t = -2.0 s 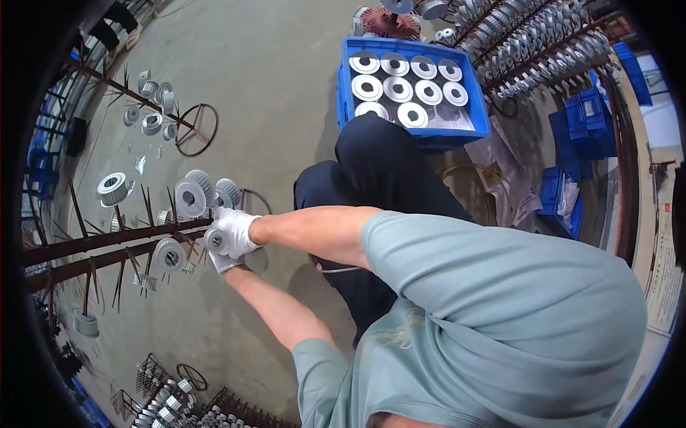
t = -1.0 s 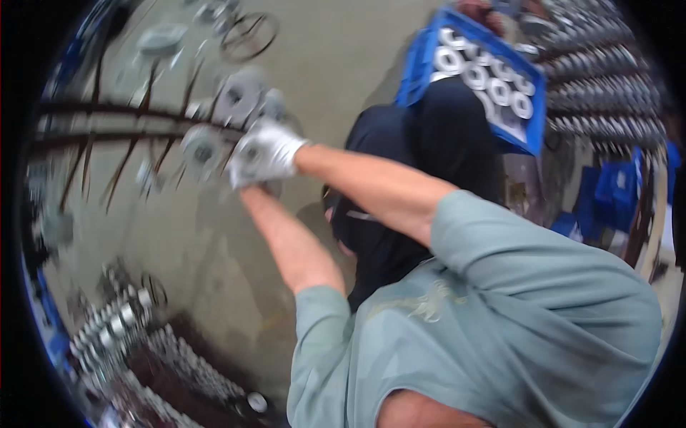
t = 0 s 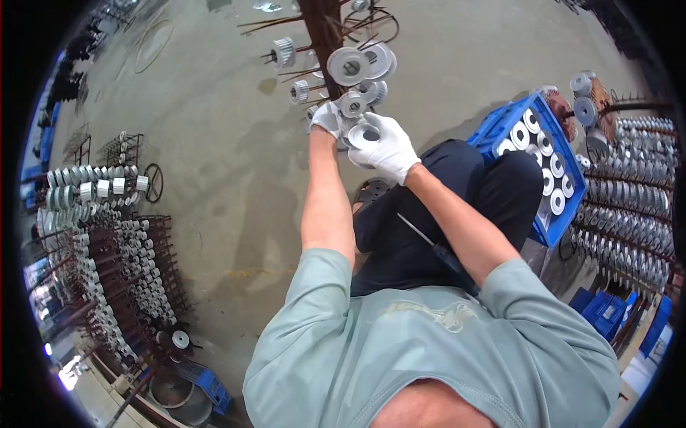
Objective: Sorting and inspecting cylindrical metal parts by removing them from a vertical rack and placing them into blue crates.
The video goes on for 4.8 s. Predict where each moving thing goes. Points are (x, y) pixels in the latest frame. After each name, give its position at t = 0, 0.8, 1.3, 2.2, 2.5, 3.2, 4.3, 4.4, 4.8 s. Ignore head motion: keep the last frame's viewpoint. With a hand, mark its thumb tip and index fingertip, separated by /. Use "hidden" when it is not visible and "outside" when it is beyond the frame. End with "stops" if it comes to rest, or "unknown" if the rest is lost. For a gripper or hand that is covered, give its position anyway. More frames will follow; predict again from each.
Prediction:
silver toothed pulley: (366, 137) (468, 181) (458, 179) (445, 186) (445, 187) (407, 207) (284, 226) stops
blue air blow gun: (445, 255) (445, 255) (445, 255) (445, 255) (445, 255) hidden (384, 270) (390, 271) (404, 255)
rusty pronged metal rack: (325, 32) (217, 18) (232, 22) (219, 36) (209, 50) (340, 73) stops
left hand: (345, 101)/(348, 97) (301, 96)/(307, 98) (320, 117)/(327, 116) (305, 105)/(310, 113) (311, 112)/(316, 124) (402, 196)/(391, 166) (286, 243)/(257, 209) (280, 242)/(255, 203) (271, 223)/(285, 190)
right hand: (356, 150)/(362, 129) (502, 171)/(472, 154) (475, 194)/(459, 155) (461, 198)/(442, 163) (461, 198)/(439, 162) (427, 233)/(423, 182) (404, 283)/(404, 267) (409, 283)/(409, 266) (414, 288)/(413, 274)

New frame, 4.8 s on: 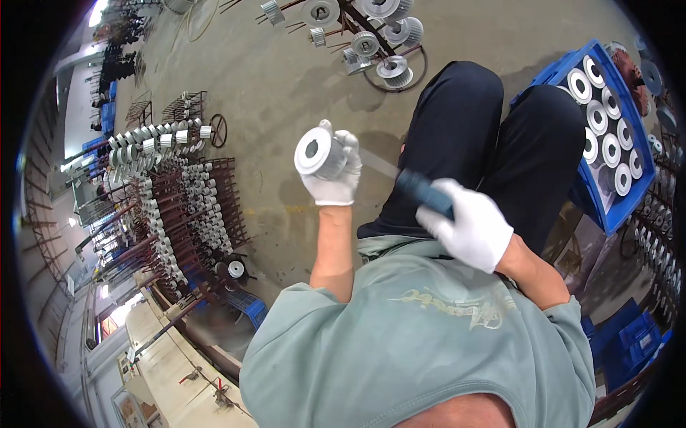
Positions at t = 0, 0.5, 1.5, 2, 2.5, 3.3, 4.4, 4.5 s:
silver toothed pulley: (320, 154) (314, 157) (346, 148) hidden hidden (439, 135) (595, 175) (594, 175)
blue air blow gun: (424, 193) (426, 206) (419, 190) (450, 176) (462, 170) hidden (468, 207) (468, 207)
left hand: (307, 151)/(322, 122) (296, 150)/(321, 111) (344, 154)/(347, 107) (347, 115)/(345, 90) (317, 121)/(346, 93) (427, 124)/(438, 82) (406, 105)/(418, 98) (404, 104)/(415, 97)
right hand: (426, 230)/(431, 215) (438, 222)/(441, 209) (430, 214)/(437, 201) (437, 187)/(442, 170) (446, 195)/(444, 179) (447, 209)/(489, 138) (587, 171)/(591, 178) (582, 171)/(586, 176)

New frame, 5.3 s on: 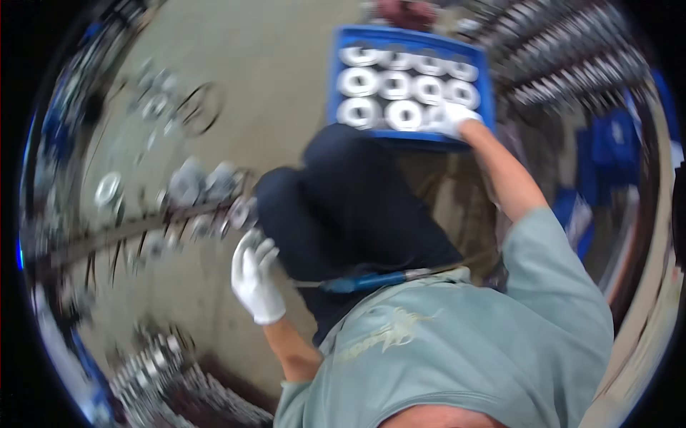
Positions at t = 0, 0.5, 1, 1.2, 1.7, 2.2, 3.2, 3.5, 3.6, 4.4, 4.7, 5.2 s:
silver toothed pulley: (187, 184) (187, 184) (202, 173) (203, 176) (217, 207) (215, 198) (238, 199) (277, 169) (275, 187) (253, 282) (253, 297) (252, 311)
blue air blow gun: (359, 282) (359, 282) (359, 282) (359, 282) (359, 282) (359, 282) (359, 282) (359, 282) (359, 282) (352, 266) (343, 278) (310, 279)
rusty pronged metal rack: (129, 230) (129, 230) (114, 196) (114, 200) (124, 210) (108, 230) (123, 237) (113, 217) (118, 222) (177, 239) stops
left hand: (250, 246)/(253, 229) (234, 228)/(237, 217) (218, 183)/(222, 169) (215, 190)/(220, 175) (221, 196)/(227, 184) (210, 213)/(213, 200) (210, 205)/(214, 200) (218, 194)/(216, 191) (212, 200)/(215, 194) (244, 292)/(247, 258) (245, 307)/(247, 278) (245, 310)/(246, 286)
right hand: (434, 126)/(443, 118) (292, 118)/(285, 89) (200, 169)/(204, 147) (207, 171)/(210, 157) (216, 196)/(222, 192) (211, 213)/(220, 211) (244, 189)/(252, 181) (294, 152)/(285, 144) (293, 165)/(286, 153) (366, 274)/(351, 247) (351, 294)/(339, 274) (333, 306)/(328, 293)

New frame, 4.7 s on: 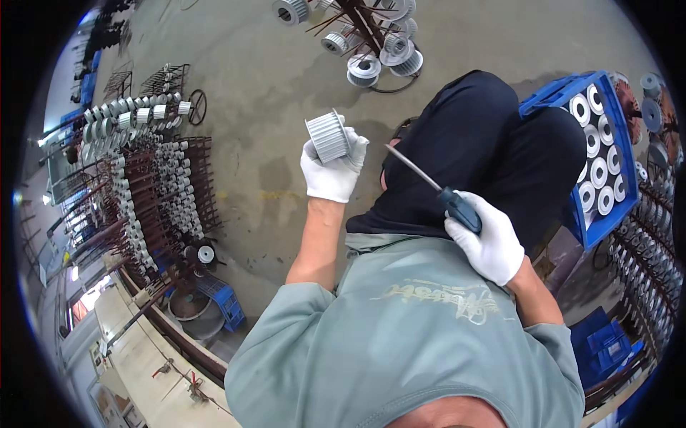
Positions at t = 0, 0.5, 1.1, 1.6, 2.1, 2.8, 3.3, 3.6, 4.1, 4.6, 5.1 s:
silver toothed pulley: (328, 137) (313, 148) (311, 144) (311, 136) (336, 135) (332, 135) (312, 123) (434, 128) (593, 212) (586, 216) (581, 214)
blue air blow gun: (460, 210) (430, 180) (391, 194) (410, 189) (422, 185) (407, 195) (434, 199) (452, 212) (481, 233) stops
left hand: (309, 138)/(340, 117) (305, 140)/(334, 122) (308, 138)/(324, 119) (312, 144)/(320, 123) (327, 144)/(328, 107) (327, 143)/(331, 114) (310, 115)/(314, 106) (417, 117)/(424, 96) (577, 205)/(591, 192) (571, 205)/(572, 194) (567, 219)/(572, 203)
right hand: (446, 228)/(449, 201) (421, 221)/(424, 205) (397, 208)/(404, 198) (413, 208)/(418, 192) (426, 207)/(433, 193) (413, 214)/(418, 200) (427, 222)/(435, 201) (467, 209)/(495, 169) (583, 222)/(613, 215) (581, 215)/(599, 211) (578, 220)/(595, 215)

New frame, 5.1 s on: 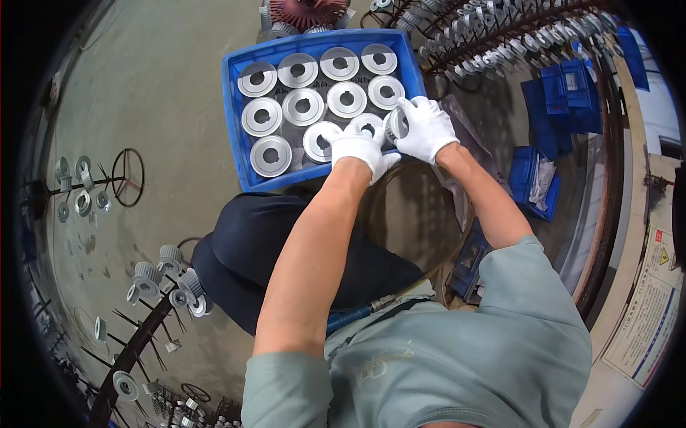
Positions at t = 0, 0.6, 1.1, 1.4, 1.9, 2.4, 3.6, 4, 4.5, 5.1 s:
silver toothed pulley: (367, 129) (364, 133) (364, 133) (364, 133) (363, 131) (356, 135) hidden (353, 135) stops
left hand: (393, 154)/(380, 134) (336, 145)/(331, 145) (329, 152)/(319, 154) (323, 149)/(316, 149) (363, 148)/(357, 147) (361, 144)/(349, 147) unknown
right hand: (402, 135)/(405, 105) (401, 135)/(407, 101) (396, 132)/(407, 98) (396, 131)/(407, 99) (396, 132)/(403, 102) (394, 134)/(403, 111) (389, 88)/(395, 84) (389, 83)/(394, 83) (385, 84)/(387, 80) (378, 138)/(391, 128)

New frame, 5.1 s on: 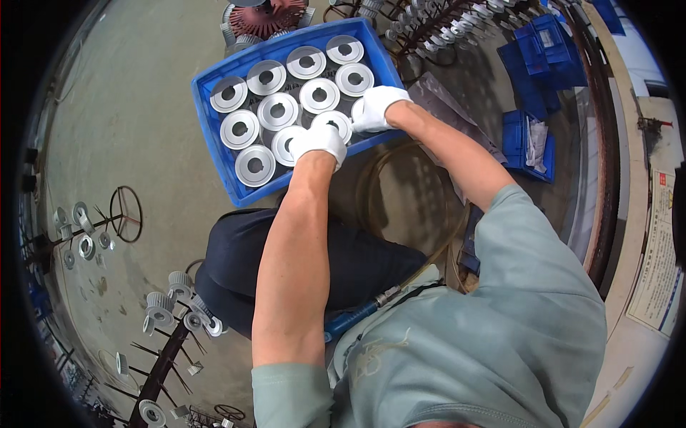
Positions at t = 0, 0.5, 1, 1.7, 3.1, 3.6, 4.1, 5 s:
left hand: (332, 139)/(328, 140) (335, 140)/(329, 142) (337, 143)/(333, 139) (337, 142)/(332, 144) (339, 143)/(335, 130) (334, 140)/(327, 132) (275, 120)/(277, 121) (263, 131)/(265, 126)
right hand: (359, 127)/(372, 114) (362, 110)/(373, 102) (357, 94)/(363, 85) (356, 87)/(362, 82) (330, 102)/(320, 97) (337, 120)/(333, 111) (341, 121)/(344, 119) (335, 123)/(339, 112)

